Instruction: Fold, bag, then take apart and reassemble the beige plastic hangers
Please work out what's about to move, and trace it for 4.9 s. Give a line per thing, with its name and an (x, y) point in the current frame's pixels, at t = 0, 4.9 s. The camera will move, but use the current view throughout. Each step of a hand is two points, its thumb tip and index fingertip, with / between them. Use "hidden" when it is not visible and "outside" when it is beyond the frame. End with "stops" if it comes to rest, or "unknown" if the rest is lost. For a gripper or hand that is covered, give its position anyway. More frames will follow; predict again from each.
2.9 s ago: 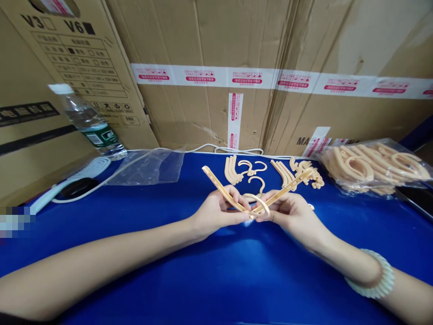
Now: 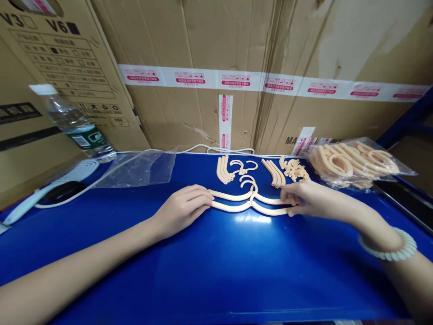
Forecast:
right hand: (288, 212)/(287, 207) (285, 216)/(278, 200)

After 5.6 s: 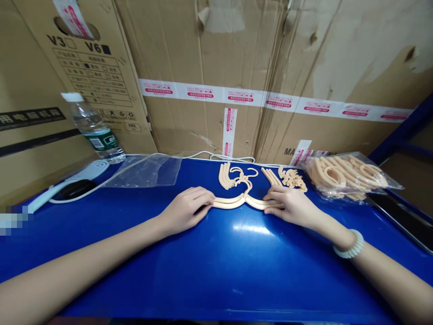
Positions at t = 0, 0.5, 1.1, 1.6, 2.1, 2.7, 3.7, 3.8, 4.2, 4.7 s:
beige plastic hanger hook: (252, 172) (252, 174) (258, 166) (260, 174) (240, 202) (251, 201) (247, 196) stops
beige plastic hanger arm: (221, 176) (221, 176) (219, 178) (216, 173) (232, 193) (214, 201) (214, 210) stops
left hand: (209, 204)/(214, 206) (213, 189)/(220, 186) (213, 186)/(222, 186) (216, 177)/(221, 179) (234, 213)/(234, 212) (231, 210)/(222, 210) (233, 215)/(221, 222) stops
right hand: (264, 208)/(264, 203) (257, 173)/(250, 173) (259, 167)/(258, 167) (261, 173)/(258, 170) (246, 206)/(239, 203) (243, 209)/(244, 208) (241, 212)/(243, 212) (240, 211)/(243, 212) (238, 214)/(243, 215) (241, 212)/(246, 214)

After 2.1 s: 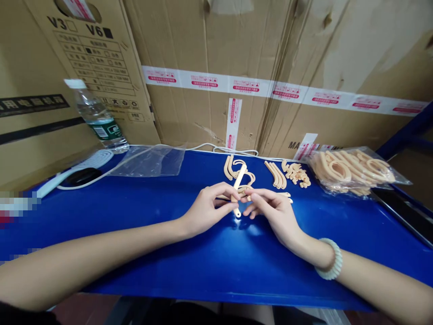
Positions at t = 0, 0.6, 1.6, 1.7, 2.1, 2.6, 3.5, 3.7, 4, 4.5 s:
beige plastic hanger hook: (246, 190) (256, 191) (253, 185) (253, 186) (252, 187) (253, 187) (255, 191) (255, 191) (250, 190) (231, 182)
beige plastic hanger arm: (237, 183) (219, 190) (219, 199) (219, 199) (220, 199) (220, 198) (220, 197) (224, 189) (227, 188) (220, 182)
left hand: (239, 203)/(238, 202) (235, 200)/(226, 200) (238, 205)/(225, 211) (238, 205)/(226, 210) (239, 207)/(226, 212) (238, 205)/(225, 211) (239, 210)/(228, 210) (240, 207)/(232, 198) (243, 213)/(235, 201) (240, 203)/(231, 195)
right hand: (251, 195)/(244, 193) (248, 199)/(249, 198) (245, 202)/(248, 203) (245, 201)/(247, 202) (243, 203)/(247, 205) (246, 202)/(250, 204) (243, 205)/(249, 206) (243, 206)/(251, 210) (240, 208)/(244, 210) (274, 183)/(270, 183)

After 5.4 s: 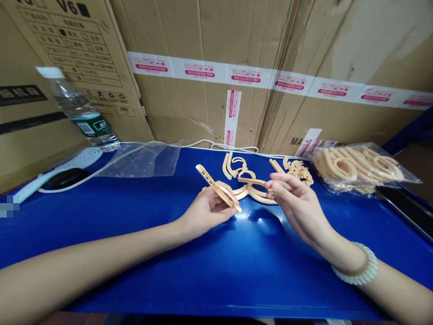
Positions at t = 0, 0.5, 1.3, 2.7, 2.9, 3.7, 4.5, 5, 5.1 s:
beige plastic hanger hook: (225, 193) (226, 198) (226, 208) (228, 176) (255, 167) (243, 183) (247, 180) stops
beige plastic hanger arm: (217, 188) (215, 192) (215, 199) (212, 180) (218, 182) (225, 206) (228, 203) stops
beige plastic hanger arm: (258, 182) (266, 181) (267, 195) (269, 196) (287, 187) (267, 207) (269, 205) (266, 205) (266, 204)
left hand: (240, 213)/(233, 201) (239, 211)/(231, 200) (243, 220)/(236, 207) (232, 200)/(223, 190) (224, 184)/(217, 180) (218, 205)/(213, 204) (220, 202)/(223, 202) (215, 199)/(219, 200) (215, 198)/(218, 200)
right hand: (272, 183)/(271, 176) (267, 195)/(267, 173) (249, 218)/(249, 210) (263, 205)/(264, 197) (284, 197)/(283, 187) (274, 208)/(277, 208) (274, 207)/(269, 197) (272, 206)/(266, 195) (272, 205)/(266, 194)

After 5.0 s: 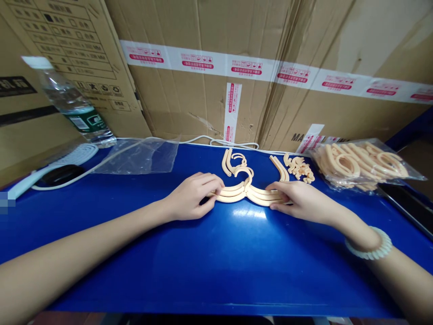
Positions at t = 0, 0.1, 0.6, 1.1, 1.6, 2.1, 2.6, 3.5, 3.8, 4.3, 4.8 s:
beige plastic hanger hook: (239, 157) (239, 157) (239, 157) (239, 157) (239, 157) (239, 157) (239, 157) (239, 157) (239, 157) (241, 154) (253, 143)
left hand: (214, 196)/(218, 197) (214, 196)/(218, 197) (215, 195)/(219, 197) (216, 195)/(219, 197) (206, 183)/(214, 184) (198, 183)/(212, 184) (197, 184)/(212, 185) (198, 181)/(212, 182) (212, 176)/(224, 177) (224, 168)/(230, 170) (219, 169)/(225, 173)
right hand: (273, 204)/(267, 192) (272, 203)/(267, 191) (273, 203)/(268, 192) (274, 204)/(268, 192) (290, 167)/(293, 168) (288, 173)/(287, 172) (286, 174)/(285, 172) (284, 172)/(281, 172) (260, 161)/(256, 159) (238, 156)/(242, 156) (253, 147)/(254, 154)

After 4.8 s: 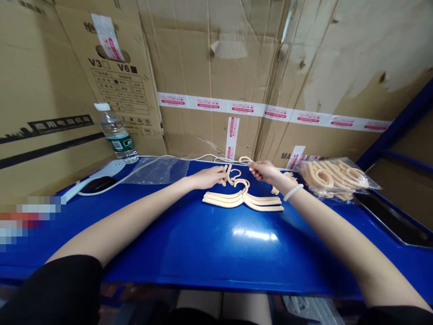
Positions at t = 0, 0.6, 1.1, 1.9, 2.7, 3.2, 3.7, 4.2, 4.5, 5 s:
beige plastic hanger hook: (247, 161) (261, 181) (256, 182) (251, 187) (252, 187) (252, 190) (233, 189) stops
beige plastic hanger arm: (225, 175) (241, 192) (225, 191) (226, 197) (224, 196) (222, 194) (222, 192) stops
beige plastic hanger arm: (275, 190) (275, 190) (275, 190) (275, 190) (275, 190) (275, 190) (275, 190) (267, 179) (255, 172) (245, 177)
left hand: (221, 181)/(226, 184) (239, 203)/(238, 200) (237, 200)/(232, 199) (237, 205)/(232, 206) (238, 206)/(232, 204) (240, 207)/(234, 195) stops
right hand: (247, 164)/(249, 169) (248, 194)/(250, 194) (248, 196)/(249, 198) (246, 202)/(247, 202) (245, 201)/(249, 201) (242, 204)/(246, 206) (268, 181)/(267, 182) (269, 187)/(268, 190) (268, 173)/(268, 174) (255, 191)/(258, 181)

